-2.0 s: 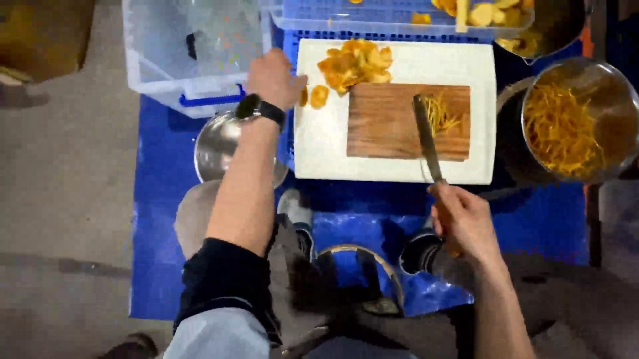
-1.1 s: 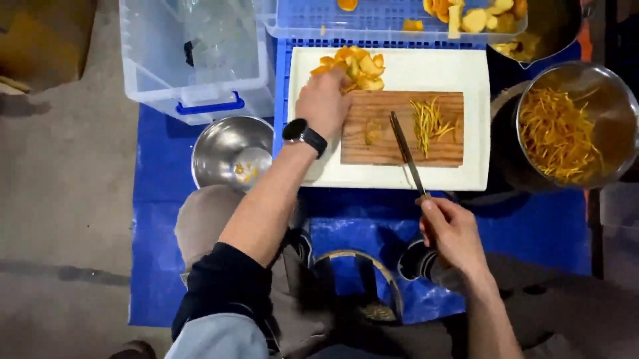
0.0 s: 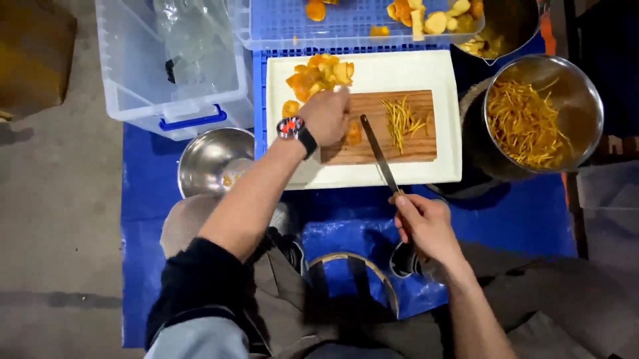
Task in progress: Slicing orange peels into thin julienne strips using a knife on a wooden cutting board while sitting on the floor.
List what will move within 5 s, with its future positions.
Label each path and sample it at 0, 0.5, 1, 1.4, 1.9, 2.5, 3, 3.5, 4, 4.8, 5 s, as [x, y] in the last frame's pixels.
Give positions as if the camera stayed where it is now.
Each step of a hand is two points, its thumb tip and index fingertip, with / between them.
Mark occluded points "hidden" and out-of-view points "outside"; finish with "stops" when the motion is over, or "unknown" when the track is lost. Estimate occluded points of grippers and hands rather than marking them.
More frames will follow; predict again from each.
kitchen knife with wooden handle: [389, 177] [402, 184] [400, 181] [397, 181] [391, 184] [382, 185] [383, 187] [380, 180] [395, 171] [395, 172] [386, 177]
orange peel piece: [353, 133] [367, 139] stops
left hand: [342, 123]/[342, 112] [366, 134]/[356, 128] [373, 138]/[374, 138] [373, 140]/[369, 139] [371, 139]/[364, 140] [371, 141]/[362, 144] [370, 139]/[362, 140] stops
right hand: [400, 198]/[390, 203] [413, 204]/[406, 208] [410, 199]/[400, 213] [408, 201]/[398, 210] [398, 202]/[395, 202] [378, 208]/[384, 210] [381, 209]/[384, 212] [382, 198]/[384, 204] [399, 189]/[398, 191] [400, 193]/[398, 196] [391, 198]/[390, 201]

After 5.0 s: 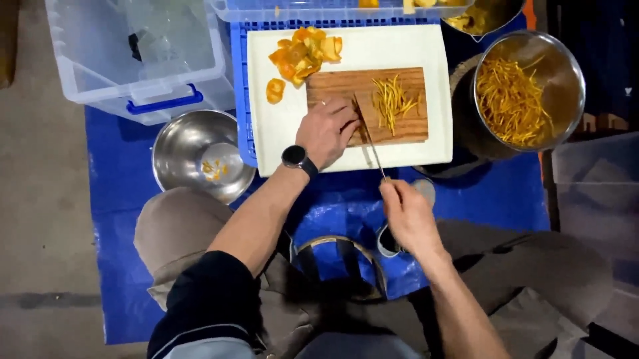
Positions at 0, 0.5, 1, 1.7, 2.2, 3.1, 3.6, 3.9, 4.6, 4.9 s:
right hand: [384, 186]/[381, 188] [378, 177]/[375, 184] [385, 184]/[382, 192] [388, 182]/[381, 195] [389, 184]/[387, 214] [383, 185]/[381, 204] [389, 186]/[382, 201] [388, 183]/[380, 193] [382, 188]/[378, 194] [393, 177]/[389, 196]

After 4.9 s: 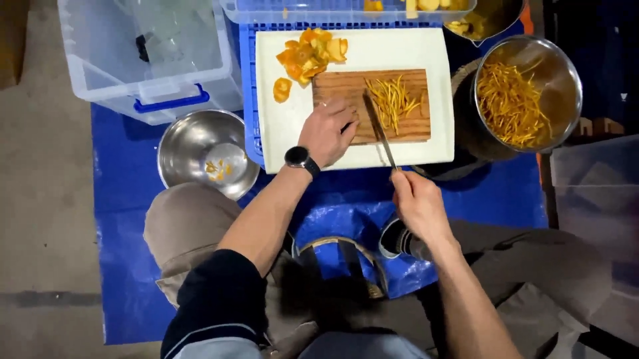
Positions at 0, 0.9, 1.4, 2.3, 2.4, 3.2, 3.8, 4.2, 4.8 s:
kitchen knife with wooden handle: [388, 155] [398, 159] [436, 144] [439, 145] [439, 146] [400, 166] [398, 169] [405, 161] [386, 157]
orange peel piece: hidden hidden hidden hidden [346, 38] [354, 108] stops
left hand: [358, 118]/[355, 121] [309, 72]/[332, 38] [236, 42]/[244, 21] [336, 31]/[333, 29] [338, 44]/[344, 37] [354, 120]/[346, 96] [352, 135]/[348, 129] [351, 123]/[349, 115] [352, 108]/[350, 102]
right hand: [396, 176]/[392, 194] [408, 174]/[394, 184] [435, 163]/[426, 181] [440, 172]/[431, 180] [439, 171]/[430, 178] [411, 188]/[400, 199] [409, 187]/[401, 208] [415, 183]/[403, 197] [393, 172]/[391, 200]

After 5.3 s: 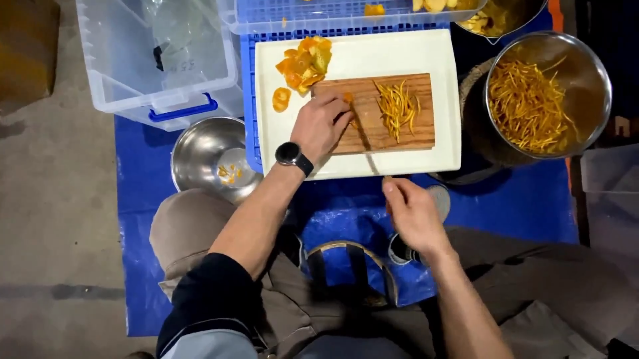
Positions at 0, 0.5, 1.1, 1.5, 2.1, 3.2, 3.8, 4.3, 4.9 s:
kitchen knife with wooden handle: [379, 165] [373, 164] [374, 162] [374, 158] [367, 148] [374, 137] [378, 143] [390, 165] [404, 179]
left hand: [352, 111]/[350, 109] [347, 116]/[346, 112] [349, 114]/[348, 112] [348, 113]/[348, 109] [347, 111]/[347, 108] [350, 112]/[345, 111] [349, 113]/[345, 109] [347, 111]/[345, 104] [359, 127]/[364, 115]
right hand: [388, 185]/[383, 195] [378, 185]/[382, 187] [379, 180]/[381, 191] [380, 179]/[378, 192] [373, 164]/[368, 183] [386, 147]/[386, 178] [390, 154]/[391, 190] [397, 187]/[395, 214] [416, 197]/[415, 230]

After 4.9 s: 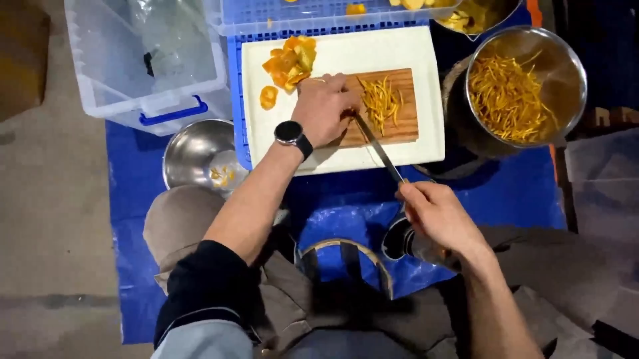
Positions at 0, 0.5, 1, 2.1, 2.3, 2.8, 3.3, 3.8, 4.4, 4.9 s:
kitchen knife with wooden handle: [390, 168] [427, 172] [410, 167] [370, 159] [371, 156] [359, 154] [353, 148] [355, 148] [356, 156] [360, 151]
left hand: [347, 120]/[351, 109] [358, 103]/[350, 112] [316, 92]/[318, 86] [328, 115]/[328, 110] [332, 113]/[328, 108] [330, 112]/[329, 112] [331, 110]/[327, 111] [330, 109]/[327, 110] [335, 119]/[335, 118] [329, 110]/[329, 108]
right hand: [402, 184]/[402, 216] [438, 187]/[435, 222] [426, 185]/[414, 200] [379, 175]/[380, 205] [384, 173]/[383, 201] [368, 171]/[365, 181] [356, 160]/[361, 171] [358, 159]/[364, 175] [367, 173]/[361, 187] [368, 166]/[357, 192]

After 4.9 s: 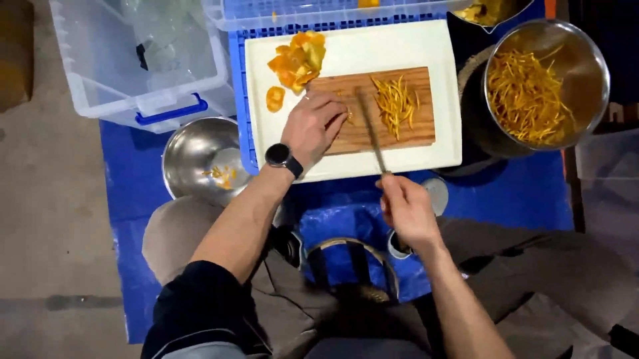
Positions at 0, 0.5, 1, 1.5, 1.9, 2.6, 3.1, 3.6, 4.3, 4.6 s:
kitchen knife with wooden handle: [380, 160] [378, 144] [386, 169] [416, 175] [390, 163] [397, 166] [381, 171] [377, 176] [379, 159] [373, 164]
left hand: [346, 113]/[345, 111] [346, 112]/[343, 110] [345, 108]/[341, 106] [341, 93]/[339, 99] [336, 111]/[333, 102] [345, 118]/[345, 114] [346, 119]/[344, 117] [344, 119]/[342, 120] [342, 116]/[343, 118] [340, 114]/[345, 120]
right hand: [390, 176]/[377, 204] [392, 160]/[390, 187] [392, 193]/[397, 231] [428, 208]/[420, 229] [401, 178]/[403, 217] [404, 188]/[400, 222] [390, 192]/[383, 217] [381, 197]/[378, 204] [386, 181]/[384, 201] [384, 182]/[383, 209]

